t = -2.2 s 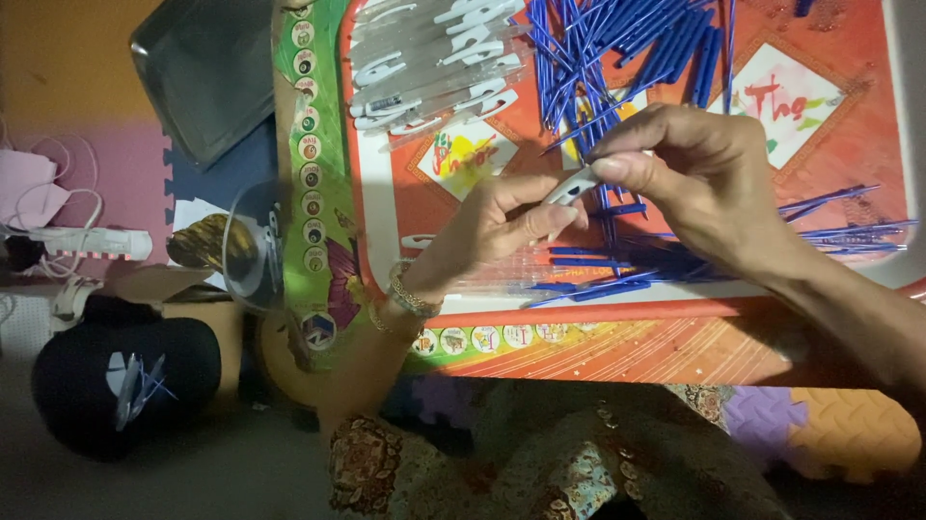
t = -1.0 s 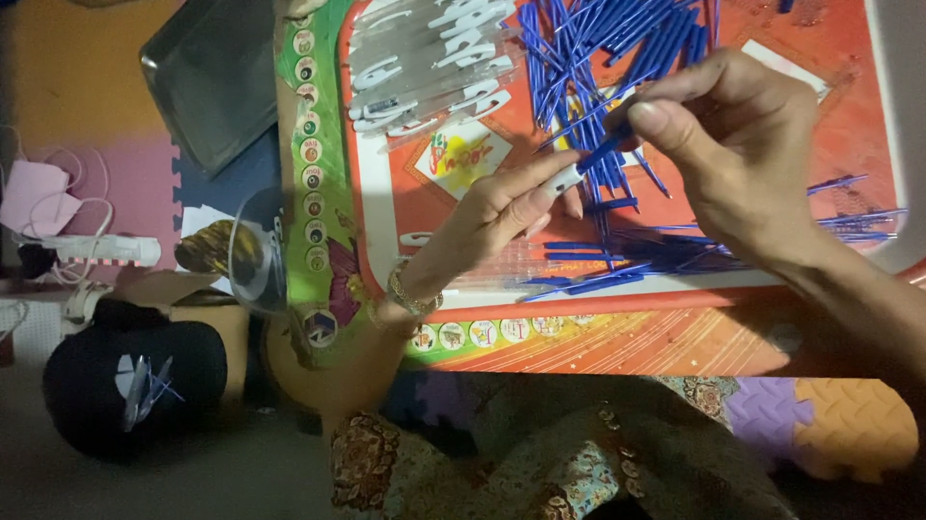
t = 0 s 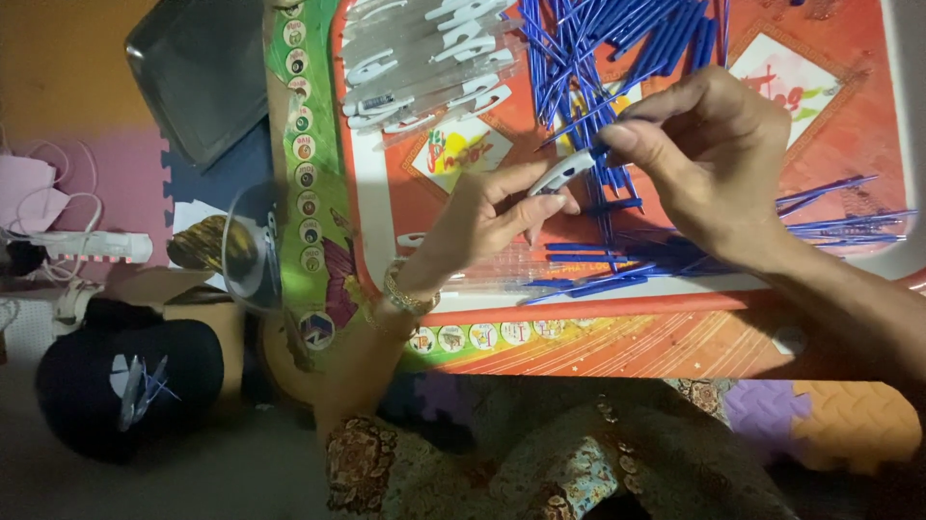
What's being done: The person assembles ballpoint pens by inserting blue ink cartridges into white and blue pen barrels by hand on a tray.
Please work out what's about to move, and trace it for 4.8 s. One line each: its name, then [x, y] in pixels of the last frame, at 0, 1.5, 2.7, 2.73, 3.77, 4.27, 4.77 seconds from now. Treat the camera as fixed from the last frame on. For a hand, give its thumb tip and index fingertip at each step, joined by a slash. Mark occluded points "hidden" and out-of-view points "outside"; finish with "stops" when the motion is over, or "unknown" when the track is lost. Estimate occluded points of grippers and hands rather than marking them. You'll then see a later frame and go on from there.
clear pen barrel with white clip: [540, 188] [543, 183] [537, 185] [537, 185] [544, 182] [137, 83] hidden
blue pen plunger tube: [596, 153] [602, 151] hidden hidden [585, 136] [93, 15] hidden
left hand: [558, 205]/[572, 198] [556, 199]/[567, 150] [559, 202]/[571, 170] [559, 204]/[570, 184] [549, 199]/[572, 177] [145, 90]/[146, 81] [268, 132]/[247, 126]
right hand: [609, 130]/[634, 125] [625, 126]/[636, 113] [595, 150]/[594, 144] [597, 148]/[590, 139] [603, 148]/[584, 120] [809, 156]/[795, 141] [825, 169]/[805, 133]

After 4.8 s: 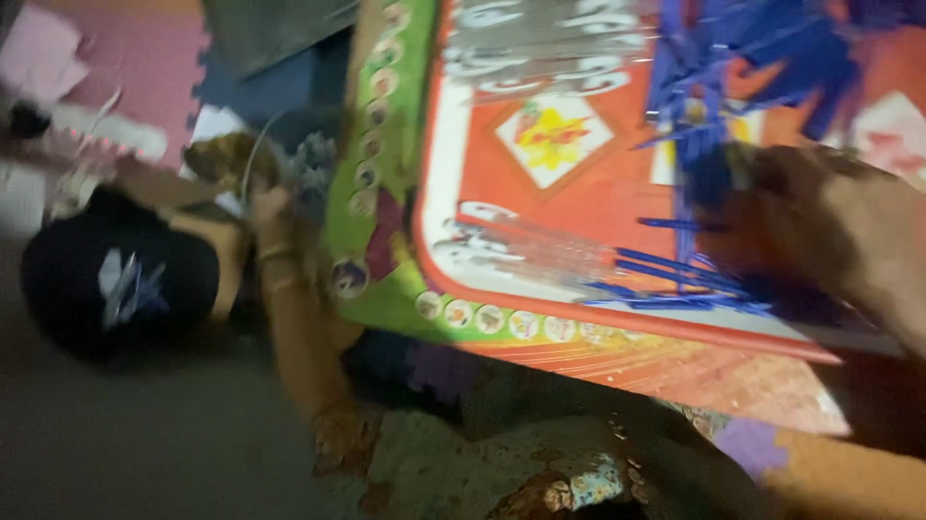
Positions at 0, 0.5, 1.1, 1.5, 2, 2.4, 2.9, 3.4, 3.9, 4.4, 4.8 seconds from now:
blue pen plunger tube: [710, 181] [689, 186] stops
thin blue ink cartridge: hidden [540, 230] [535, 207] [528, 209] [522, 197] [513, 185] [530, 189] [530, 197] [530, 196] [533, 195] [539, 199]
small metal spring: hidden hidden hidden hidden hidden hidden [643, 215] [614, 230] [619, 223] stops
left hand: [254, 179]/[233, 175] [505, 230]/[510, 186] [536, 199]/[564, 208] [526, 201]/[545, 193] [520, 183]/[539, 165] [503, 170]/[521, 146] [510, 172]/[537, 147] [512, 179]/[538, 153] [511, 181]/[536, 151] [513, 180]/[538, 151] [525, 186]/[547, 154]
right hand: [787, 187]/[766, 153] [676, 242]/[672, 228] [816, 135]/[786, 113] [741, 177]/[746, 151] [764, 142]/[722, 126] [738, 171]/[711, 142] [672, 226]/[667, 215] [626, 253]/[621, 219] [636, 232]/[625, 224] [627, 250]/[625, 224] [623, 246]/[617, 223]

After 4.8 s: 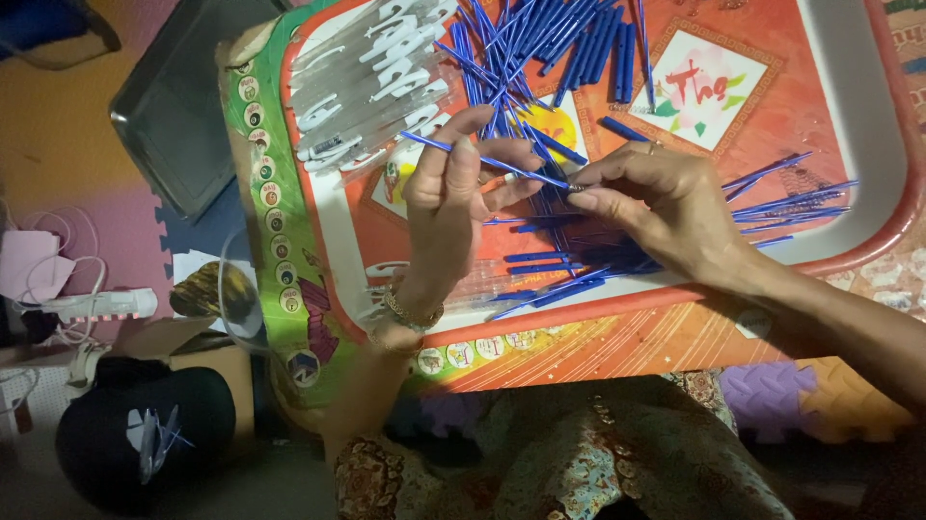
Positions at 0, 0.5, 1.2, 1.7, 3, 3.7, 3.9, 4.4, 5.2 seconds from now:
blue pen plunger tube: [631, 134] [631, 134] [631, 134] [631, 134] [631, 134] [625, 126] [624, 125] [572, 183] [582, 139]
thin blue ink cartridge: [486, 160] [506, 178] [611, 118] [658, 73] [584, 79] hidden hidden hidden hidden
small metal spring: [576, 188] [577, 177] [579, 162] [565, 142] hidden hidden hidden hidden hidden
clear pen barrel with white clip: hidden hidden [407, 157] [474, 180] [515, 173] [507, 174] [501, 163] [504, 192] [508, 193]
left hand: [468, 146]/[494, 116] [502, 171]/[547, 175] [436, 165]/[414, 119] [486, 184]/[489, 155] [509, 183]/[518, 154] [514, 174]/[513, 150] [503, 178]/[508, 143] [538, 209]/[530, 160] [532, 203]/[531, 152]
right hand: [577, 205]/[571, 184] [563, 220]/[557, 201] [580, 178]/[581, 176] [563, 153]/[565, 137] [533, 153]/[510, 100] [538, 133]/[512, 75] [596, 140]/[620, 115] [593, 208]/[578, 183] [572, 152]/[570, 139]

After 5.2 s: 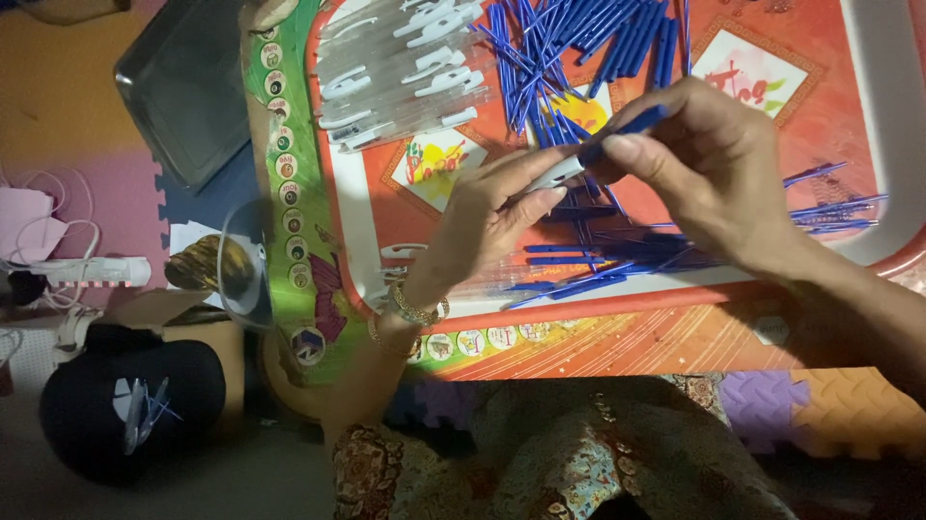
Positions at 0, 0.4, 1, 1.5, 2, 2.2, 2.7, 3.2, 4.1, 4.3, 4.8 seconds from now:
blue pen plunger tube: [622, 134] [622, 145] [616, 149] [569, 154] hidden hidden hidden hidden hidden hidden hidden
clear pen barrel with white clip: [535, 185] [538, 189] [538, 190] [526, 185] [86, 274] [103, 286] hidden hidden hidden hidden hidden
left hand: [558, 197]/[563, 146] [561, 201]/[564, 155] [558, 204]/[563, 165] [551, 191]/[555, 158] [60, 250]/[29, 237] [84, 278]/[79, 273] [200, 270]/[196, 264] [380, 174]/[386, 179] [561, 203]/[570, 183] [568, 206]/[575, 188] [573, 208]/[583, 190]
right hand: [614, 146]/[612, 133] [623, 148]/[614, 121] [593, 164]/[610, 148] [580, 187]/[572, 141] [614, 165]/[611, 142] [601, 181]/[593, 155] [650, 174]/[644, 160] [665, 181]/[633, 161] [664, 178]/[671, 164] [662, 183]/[667, 169] [658, 185]/[665, 188]

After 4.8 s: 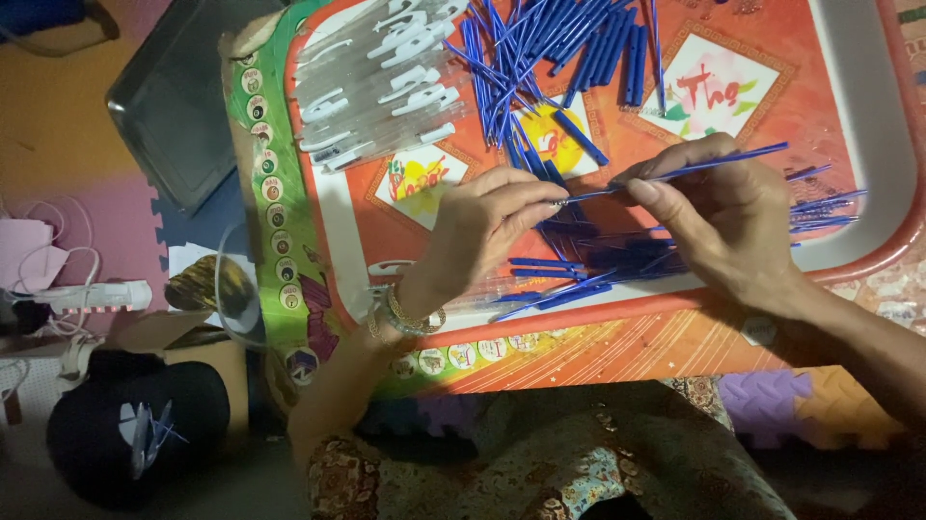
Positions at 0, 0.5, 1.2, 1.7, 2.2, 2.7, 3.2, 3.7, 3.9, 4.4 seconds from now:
thin blue ink cartridge: [674, 173] [692, 158] [680, 155] [686, 143] [686, 131] [661, 137] hidden hidden hidden hidden
small metal spring: [558, 202] [564, 193] [597, 193] [592, 184] [576, 168] hidden hidden hidden hidden hidden
clear pen barrel with white clip: [402, 144] [402, 144] [402, 144] [431, 161] [520, 191] [535, 191] [485, 168] [488, 165] [499, 178] [493, 183]
clear pen barrel with white clip: hidden hidden [359, 142] [373, 158] [383, 177] stops
blue pen plunger tube: hidden hidden outside outside outside outside outside [676, 31] [659, 54] [620, 111]
left hand: [554, 213]/[562, 194] [556, 206]/[574, 181] [584, 205]/[583, 174] [444, 146]/[452, 129] [540, 195]/[542, 161] [545, 192]/[550, 161] [492, 177]/[497, 149] [496, 181]/[498, 126] [516, 195]/[505, 136] [526, 199]/[520, 143]
right hand: [635, 186]/[642, 188] [645, 175]/[655, 164] [633, 176]/[639, 172] [647, 159]/[655, 153] [631, 152]/[643, 141] [593, 164]/[594, 150] outside outside outside/[786, 10] [595, 163]/[599, 150]

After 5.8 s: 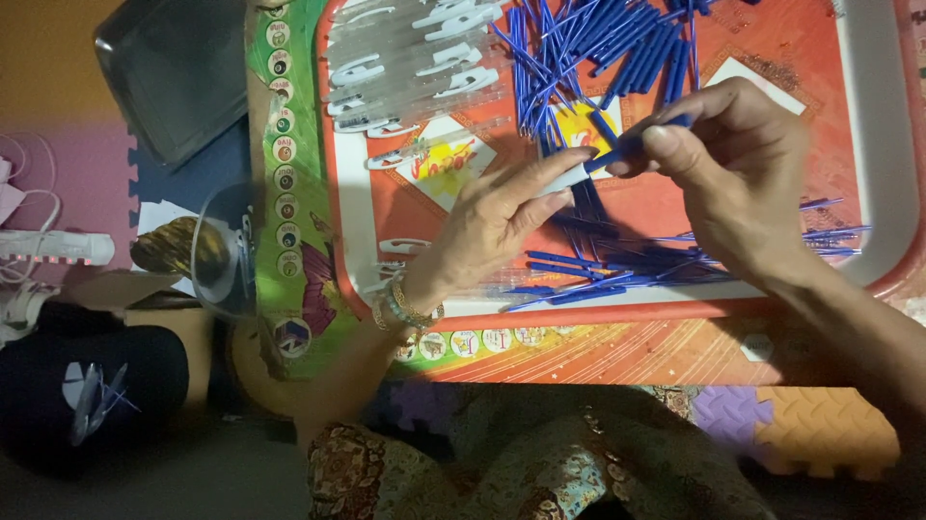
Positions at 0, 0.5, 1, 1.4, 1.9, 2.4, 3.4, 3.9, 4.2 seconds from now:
blue pen plunger tube: [637, 143] [627, 154] [621, 159] [614, 154] [594, 150] [591, 153] [586, 159] [588, 143] hidden
left hand: [563, 203]/[575, 154] [560, 211]/[574, 157] [562, 210]/[575, 161] [560, 208]/[572, 159] [555, 203]/[568, 168] [560, 203]/[568, 166] [556, 208]/[565, 165] [546, 199]/[553, 149] [544, 203]/[556, 172]
right hand: [653, 131]/[660, 127] [629, 158]/[625, 133] [610, 165]/[619, 149] [601, 157]/[615, 142] [609, 161]/[606, 122] [591, 163]/[595, 163] [598, 156]/[588, 146] stops

